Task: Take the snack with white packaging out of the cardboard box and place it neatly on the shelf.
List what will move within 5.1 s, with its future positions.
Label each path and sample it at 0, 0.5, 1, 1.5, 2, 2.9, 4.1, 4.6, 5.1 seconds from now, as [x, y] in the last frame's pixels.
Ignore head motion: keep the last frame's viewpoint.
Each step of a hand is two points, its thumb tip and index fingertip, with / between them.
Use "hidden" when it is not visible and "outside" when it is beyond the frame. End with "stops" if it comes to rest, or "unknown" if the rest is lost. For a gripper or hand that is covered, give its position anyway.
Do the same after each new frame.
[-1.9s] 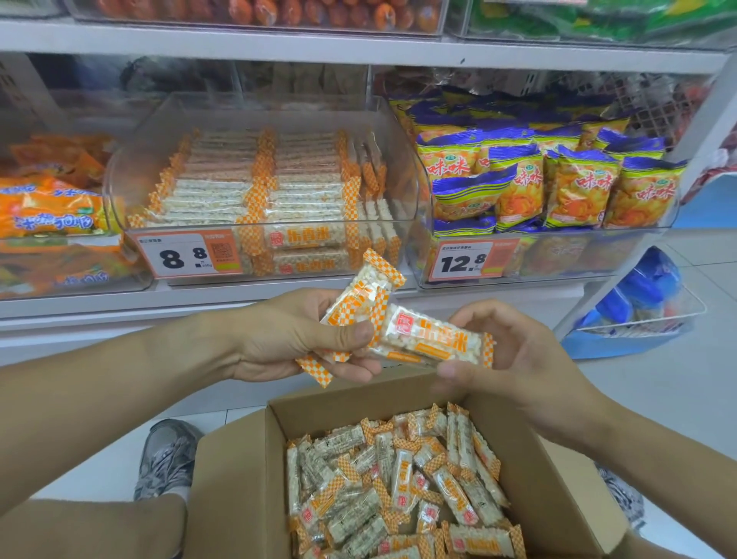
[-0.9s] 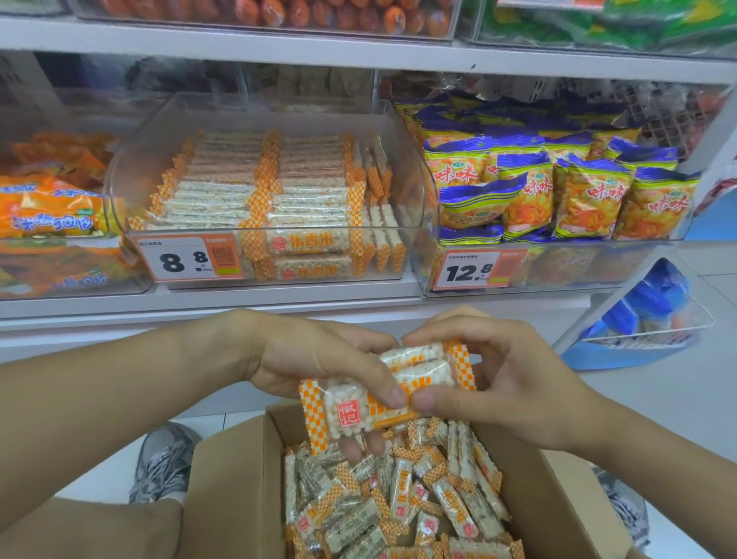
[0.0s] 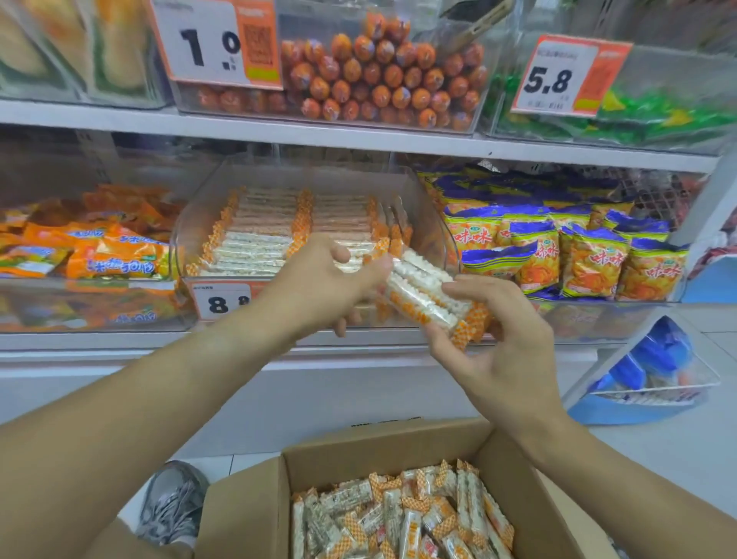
bunch of white and orange snack bars: [428, 294] [399, 245] [392, 224] [377, 240] [386, 251] [398, 256] [404, 258] stops
left hand: [395, 257]/[355, 255] [378, 216]/[349, 189] [383, 229]/[377, 195] [357, 252]/[365, 236] [357, 256]/[366, 238] [356, 255]/[368, 238] [408, 406]/[414, 407] outside/[373, 530] outside
right hand: [432, 325]/[448, 289] [400, 277]/[417, 249] [386, 243]/[408, 221] [383, 256]/[399, 237] [397, 240]/[382, 230] [390, 244]/[385, 239] [430, 398]/[428, 394] outside outside

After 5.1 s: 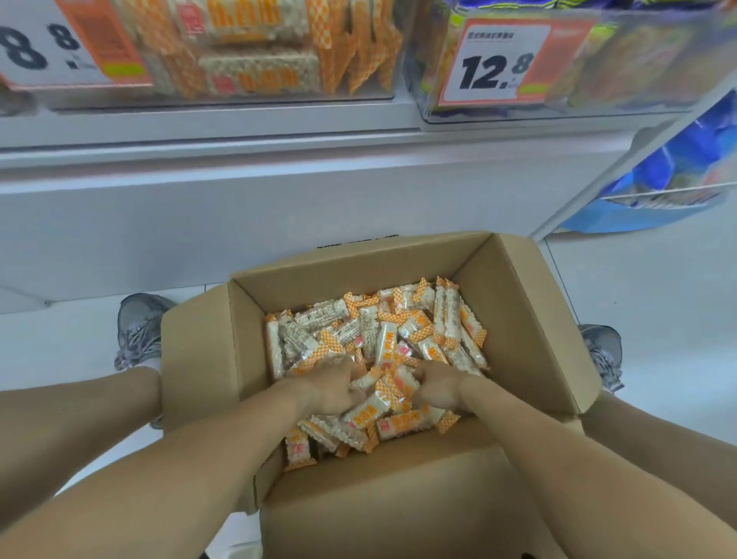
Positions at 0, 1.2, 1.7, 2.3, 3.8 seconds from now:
bunch of white and orange snack bars: [386, 380] [387, 230] [410, 144] [430, 174] [372, 62]
left hand: [370, 394]/[355, 369] [350, 240]/[340, 208] [361, 143]/[379, 124] [402, 170]/[412, 168] [333, 86]/[329, 22]
right hand: [413, 402]/[412, 380] [451, 224]/[458, 228] [530, 175]/[476, 162] [511, 209]/[477, 175] [399, 84]/[420, 53]

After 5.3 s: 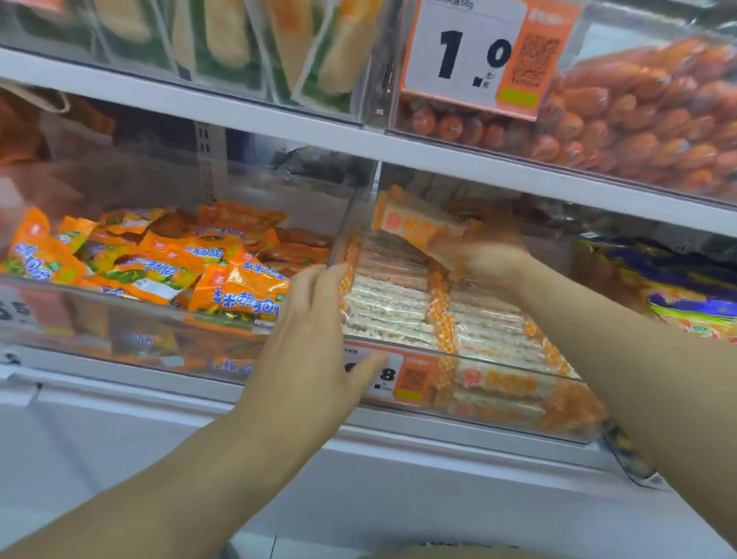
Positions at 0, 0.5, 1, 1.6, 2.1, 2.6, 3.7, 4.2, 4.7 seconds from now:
bunch of white and orange snack bars: [420, 226] hidden hidden hidden hidden hidden [402, 230] stops

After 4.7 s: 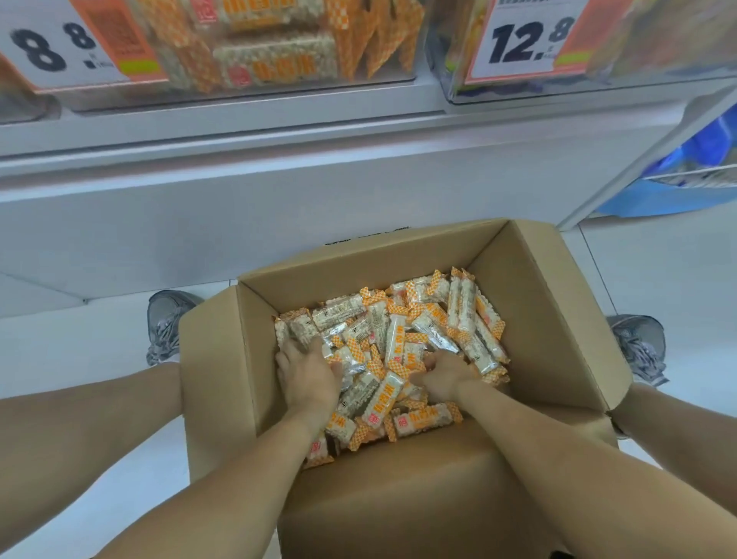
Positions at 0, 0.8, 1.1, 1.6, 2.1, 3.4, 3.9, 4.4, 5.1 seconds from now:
bunch of white and orange snack bars: hidden [373, 405] [378, 404] [382, 379] [265, 212] [329, 67] [346, 74] [352, 97] [383, 68]
left hand: [336, 359]/[319, 341] [370, 409]/[328, 379] [379, 411]/[366, 411] [400, 362]/[392, 366] [307, 196]/[318, 193] [329, 40]/[357, 75] [320, 45]/[332, 48] [343, 84]/[349, 84] [315, 70]/[318, 78]
right hand: [410, 375]/[423, 374] [387, 404]/[410, 386] [388, 419]/[407, 396] [383, 354]/[392, 341] [309, 204]/[297, 188] [405, 116]/[345, 66] [379, 121]/[417, 41] [370, 109]/[381, 73] [422, 90]/[381, 80]

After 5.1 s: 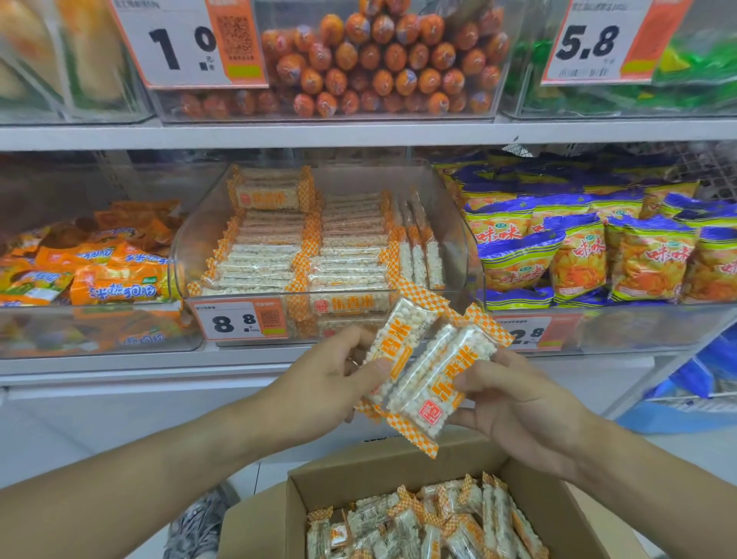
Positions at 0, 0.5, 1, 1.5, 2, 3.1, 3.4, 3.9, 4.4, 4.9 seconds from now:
bunch of white and orange snack bars: [428, 363] [410, 357] [384, 386] [296, 226] [269, 211] [262, 211] [267, 213] [261, 214] stops
left hand: [388, 360]/[387, 360] [419, 424]/[411, 364] [365, 417]/[382, 322] [204, 260]/[167, 232] [236, 296]/[192, 243] [238, 284]/[196, 244] [239, 282]/[199, 248] [237, 283]/[196, 247] [218, 252]/[213, 237] [375, 524]/[368, 510]
right hand: [455, 393]/[425, 361] [423, 398]/[413, 346] [386, 428]/[377, 359] [295, 243]/[303, 209] [261, 220]/[264, 197] [261, 204]/[266, 199] [280, 218]/[262, 214] [284, 212]/[266, 204] [295, 285]/[288, 287] [442, 539]/[446, 541]

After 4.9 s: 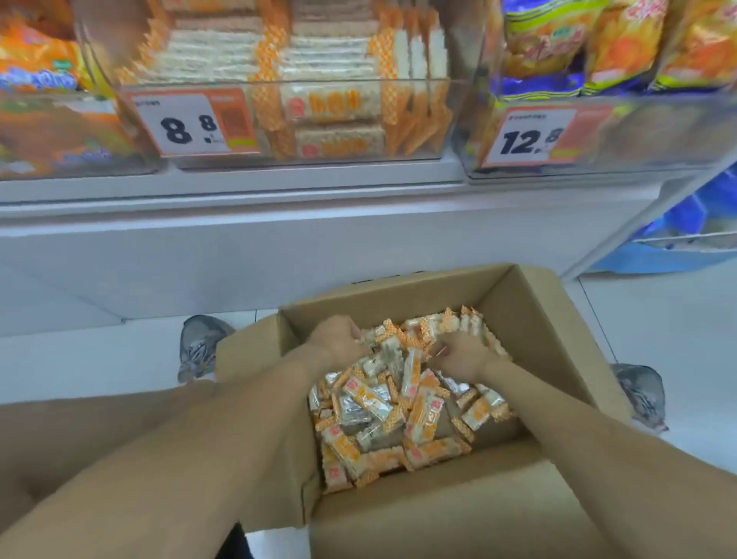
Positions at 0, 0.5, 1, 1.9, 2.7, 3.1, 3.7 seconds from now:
bunch of white and orange snack bars: hidden hidden [399, 384] [476, 243] [446, 247] [442, 248] [468, 224]
left hand: [370, 349]/[363, 341] [382, 394]/[353, 379] [382, 397]/[365, 384] [428, 241]/[412, 206] [481, 211]/[467, 200] [443, 196]/[452, 198] [405, 149]/[422, 164]
right hand: [428, 361]/[431, 363] [395, 384]/[423, 362] [411, 395]/[412, 382] [541, 249]/[505, 210] [456, 260]/[461, 217] [493, 248]/[472, 212] [533, 183]/[510, 188]

